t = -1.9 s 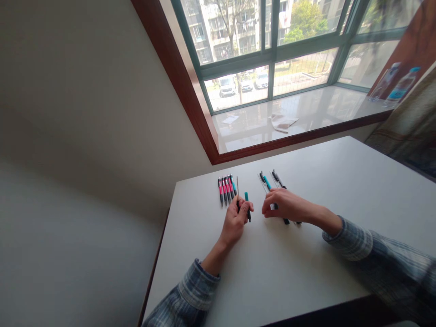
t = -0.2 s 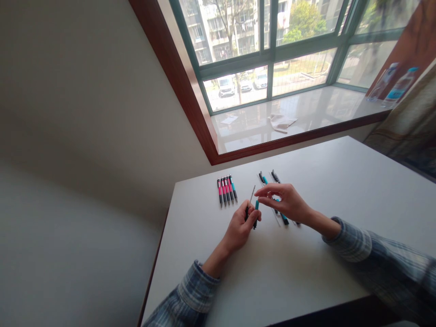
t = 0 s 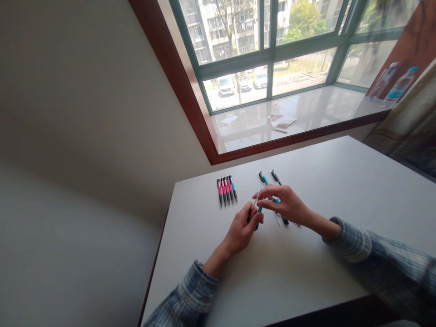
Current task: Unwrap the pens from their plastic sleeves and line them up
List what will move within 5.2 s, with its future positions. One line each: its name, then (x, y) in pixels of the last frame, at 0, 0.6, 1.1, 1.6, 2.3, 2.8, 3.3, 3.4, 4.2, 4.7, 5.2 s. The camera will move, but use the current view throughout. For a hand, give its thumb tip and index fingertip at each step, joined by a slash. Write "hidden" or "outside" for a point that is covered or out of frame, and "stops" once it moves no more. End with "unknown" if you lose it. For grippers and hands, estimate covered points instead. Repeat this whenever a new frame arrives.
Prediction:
teal pen barrel with black clip: (259, 213) (260, 214) (259, 213) (257, 212) (256, 209) (256, 210) (255, 204) (257, 202) (257, 211) (257, 220) (260, 227)
thin ink refill: (258, 196) (269, 185) (265, 189) (259, 195) (257, 191) (259, 193) (262, 189) (262, 186) (256, 192) (250, 197) (244, 205)
black pen grip: (249, 215) (250, 216) (249, 215) (248, 215) (247, 213) (247, 213) (244, 208) (244, 207) (246, 205) (238, 194) (233, 193)
left hand: (263, 213)/(260, 220) (265, 214)/(257, 220) (264, 213)/(255, 219) (262, 211)/(254, 218) (261, 209)/(253, 217) (260, 209)/(253, 217) (252, 204)/(253, 208) (244, 201)/(251, 204) (256, 205)/(249, 201) (238, 196)/(233, 192) (231, 192)/(230, 190)
right hand: (257, 205)/(256, 203) (268, 183)/(266, 187) (263, 190)/(262, 195) (258, 202)/(257, 206) (259, 199)/(255, 199) (259, 201)/(258, 204) (258, 202)/(257, 202) (259, 199)/(259, 200) (256, 209)/(255, 204) (253, 215)/(253, 213) (252, 220)/(252, 219)

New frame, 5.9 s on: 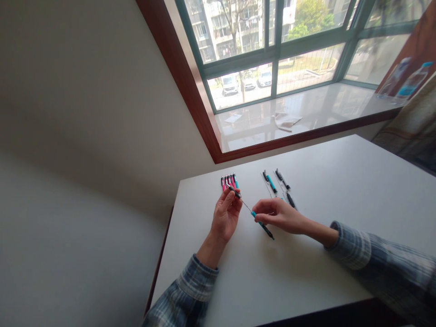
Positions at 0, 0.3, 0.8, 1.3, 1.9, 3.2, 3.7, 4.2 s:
teal pen barrel with black clip: (262, 225) (262, 225) (262, 220) (261, 218) (262, 215) (251, 208) (252, 204) (252, 202)
black pen grip: (236, 193) (237, 194) (247, 199) (248, 199) (249, 198) (260, 196) stops
left hand: (234, 192)/(233, 189) (237, 194)/(235, 191) (246, 200)/(245, 194) (251, 203)/(251, 199) (252, 201)/(252, 199) (256, 207)/(261, 206) (254, 207)/(259, 206) (254, 207)/(261, 198)
right hand: (255, 219)/(254, 219) (255, 218)/(254, 218) (256, 214)/(253, 214) (256, 212)/(253, 211) (256, 207)/(256, 204) (263, 194)/(259, 191) (262, 197)/(262, 197) (263, 197)/(262, 194)

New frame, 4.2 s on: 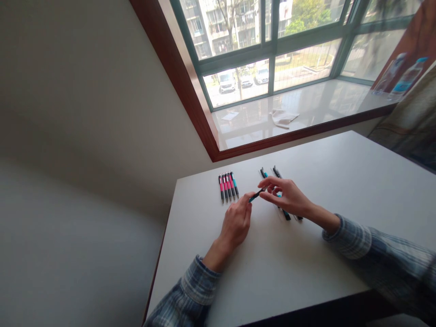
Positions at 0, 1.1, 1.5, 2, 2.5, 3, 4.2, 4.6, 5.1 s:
teal pen barrel with black clip: (250, 199) (250, 199) (250, 199) (251, 199) (251, 199) (251, 198) (270, 190) (268, 195) (268, 197)
black pen grip: (257, 194) (257, 195) (257, 194) (257, 195) (258, 196) (257, 195) (267, 207) (267, 212) (269, 214)
left hand: (252, 204)/(258, 194) (248, 204)/(255, 196) (249, 203)/(255, 198) (249, 203)/(255, 196) (250, 203)/(256, 196) (250, 202)/(255, 196) (269, 222)/(271, 202) (268, 220)/(270, 207) (273, 228)/(272, 207)
right hand: (260, 194)/(260, 191) (262, 193)/(264, 195) (262, 192)/(263, 193) (262, 193)/(265, 196) (262, 192)/(266, 196) (261, 196)/(263, 196) (272, 174)/(273, 184) (267, 179)/(271, 191) (265, 181)/(268, 191)

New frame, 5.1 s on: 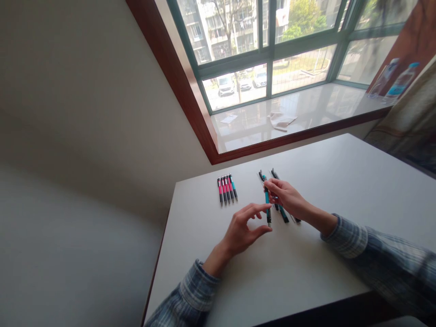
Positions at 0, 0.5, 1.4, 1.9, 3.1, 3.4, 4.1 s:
teal pen barrel with black clip: (267, 199) (262, 194) (249, 206) (239, 177) (235, 186) stops
black pen grip: (268, 216) (264, 213) (262, 220) (247, 189) (240, 196) stops
left hand: (273, 230)/(272, 209) (263, 223)/(266, 205) (236, 196)/(230, 183) (231, 198)/(234, 193) (219, 198)/(218, 186) (218, 198)/(218, 186) (215, 201)/(217, 187)
right hand: (265, 183)/(268, 193) (263, 186)/(263, 192) (254, 212)/(252, 208) (243, 186)/(239, 177) (239, 191)/(235, 184) stops

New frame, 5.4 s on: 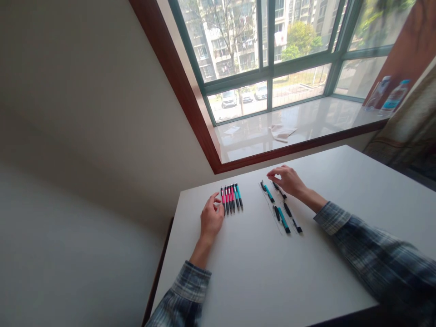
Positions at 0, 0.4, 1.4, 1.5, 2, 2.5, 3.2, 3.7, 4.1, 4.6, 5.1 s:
black pen grip: (263, 185) (263, 185) (264, 181) (264, 181) (264, 182) (263, 176) (256, 190) (259, 192) stops
small silver pen tip: hidden (263, 180) (276, 174) (276, 174) (277, 174) (276, 173) (264, 190) (264, 192) stops
left hand: (221, 205)/(220, 193) (221, 206)/(220, 195) (262, 182)/(260, 178) (262, 183)/(260, 178) (263, 185)/(262, 181) (260, 178)/(261, 176) (259, 196)/(259, 194) (262, 197)/(261, 195) stops
right hand: (270, 177)/(267, 178) (264, 179)/(263, 181) (278, 173)/(277, 174) (278, 173)/(277, 174) (278, 173)/(277, 175) (278, 171)/(277, 173) (268, 189)/(265, 189) (266, 192)/(264, 192) (267, 192)/(266, 194) stops

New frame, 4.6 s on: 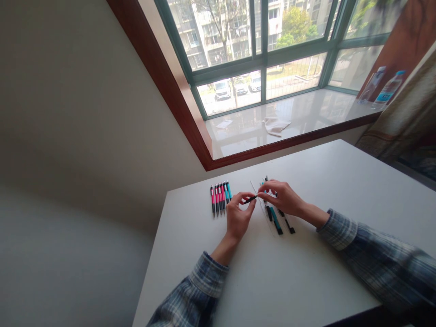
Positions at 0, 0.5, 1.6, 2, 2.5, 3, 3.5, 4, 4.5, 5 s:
black pen grip: (250, 199) (250, 199) (250, 198) (248, 195) (245, 197) (246, 199) (248, 202) (251, 206) stops
left hand: (256, 199)/(255, 197) (256, 200)/(256, 197) (254, 198)/(253, 192) (249, 197)/(254, 189) (250, 199)/(253, 195) (249, 201)/(253, 198) (252, 208)/(255, 214) (256, 210)/(260, 213) (260, 209)/(264, 210) (258, 208)/(261, 207)
right hand: (259, 195)/(259, 196) (259, 197)/(259, 197) (266, 186)/(262, 181) (263, 192)/(258, 179) (265, 185)/(264, 183) (262, 188)/(263, 184) (255, 185)/(259, 185) (262, 184)/(264, 182) (257, 189)/(258, 187) (256, 193)/(257, 189)

